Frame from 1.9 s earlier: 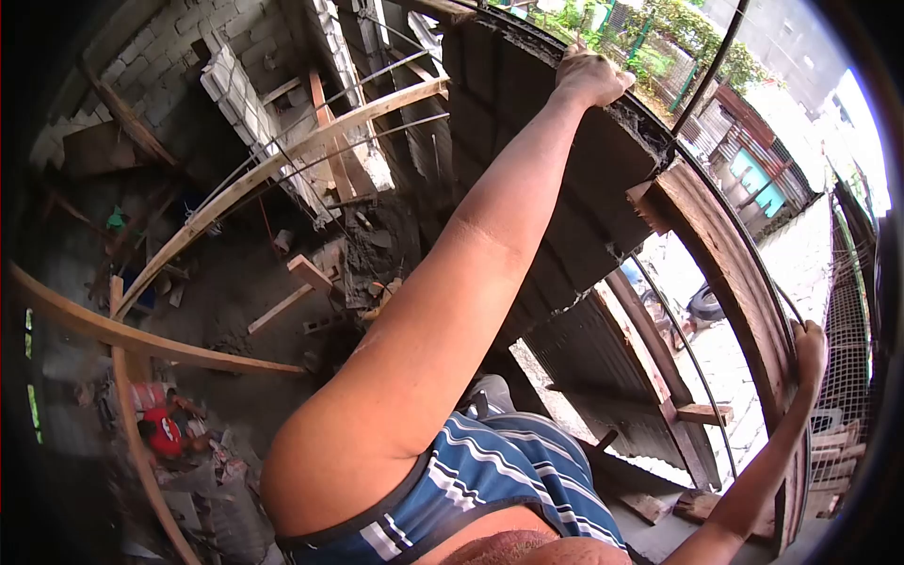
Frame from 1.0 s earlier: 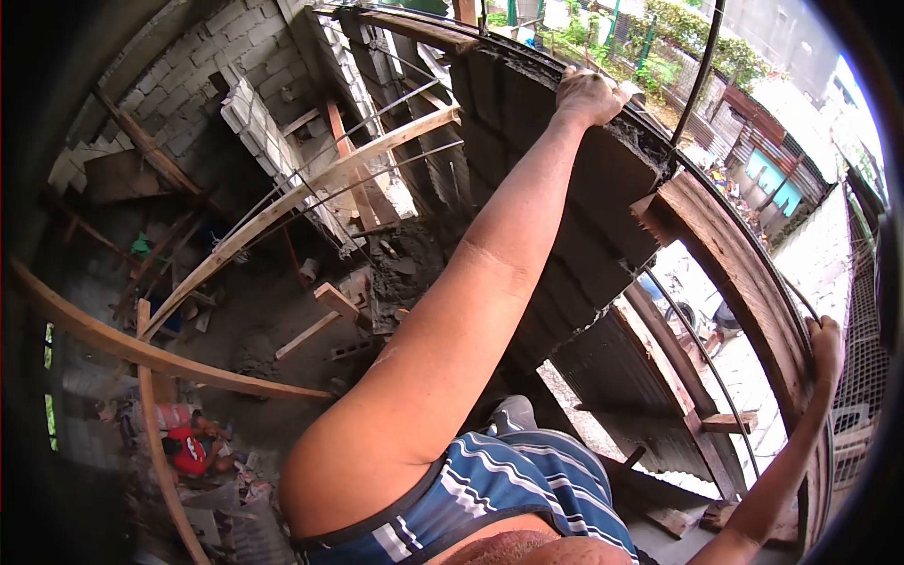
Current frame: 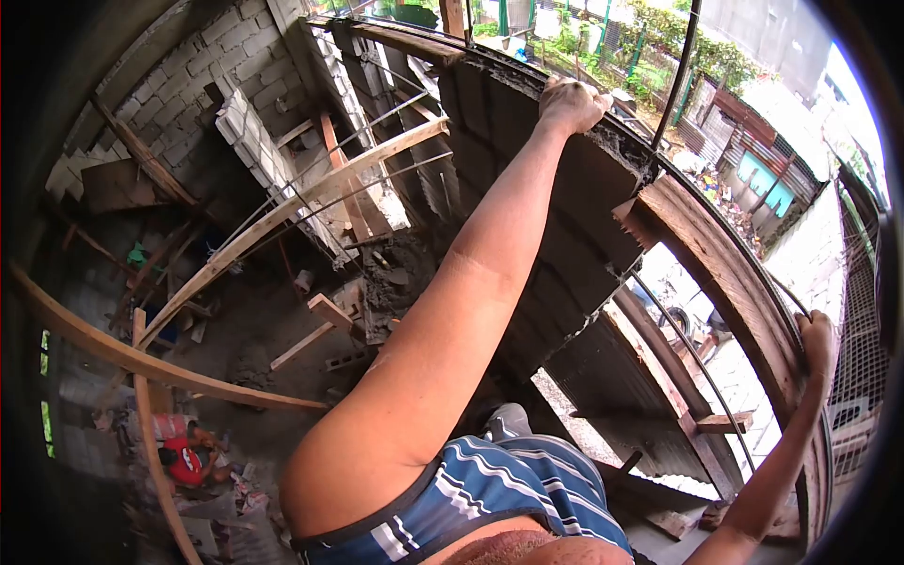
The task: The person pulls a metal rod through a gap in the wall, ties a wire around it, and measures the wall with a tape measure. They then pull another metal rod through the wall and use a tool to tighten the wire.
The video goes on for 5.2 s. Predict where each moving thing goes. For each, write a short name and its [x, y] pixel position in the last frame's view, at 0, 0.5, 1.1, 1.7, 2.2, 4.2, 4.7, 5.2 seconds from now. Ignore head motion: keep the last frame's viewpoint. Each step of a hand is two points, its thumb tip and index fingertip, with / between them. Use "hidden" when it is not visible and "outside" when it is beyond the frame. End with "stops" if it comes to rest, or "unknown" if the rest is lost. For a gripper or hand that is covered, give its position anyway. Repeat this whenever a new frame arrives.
long steel rebar rod: [667, 162] [666, 164] [666, 161] [666, 159] [669, 160] hidden [808, 363] hidden

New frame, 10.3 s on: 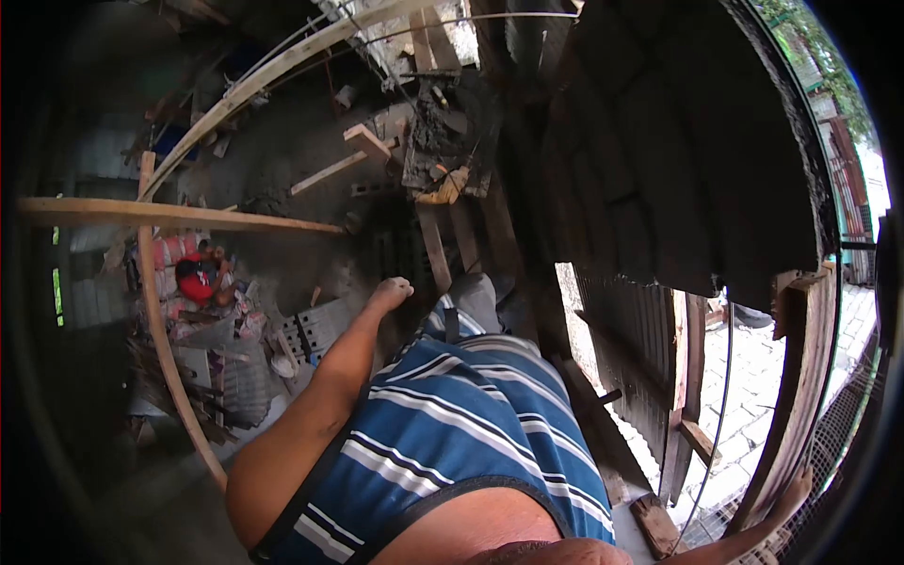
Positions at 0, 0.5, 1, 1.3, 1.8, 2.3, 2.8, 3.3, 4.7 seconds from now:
long steel rebar rod: [838, 261] [837, 270] [835, 278] [853, 241] hidden hidden hidden hidden hidden
left hand: [411, 287]/[408, 285] [424, 256]/[422, 257] [420, 160]/[422, 162] [444, 155]/[447, 154] [409, 206]/[410, 204] [352, 298]/[351, 300] [362, 258]/[361, 259] [376, 326]/[374, 322] [385, 335]/[387, 329]
right hand: [804, 462]/[805, 462] [805, 457]/[799, 469] [782, 534]/[773, 543] [767, 521]/[760, 517] [856, 145]/[833, 151] [816, 98]/[806, 100] [815, 98]/[803, 92] [818, 113]/[807, 104] [818, 104]/[808, 108]

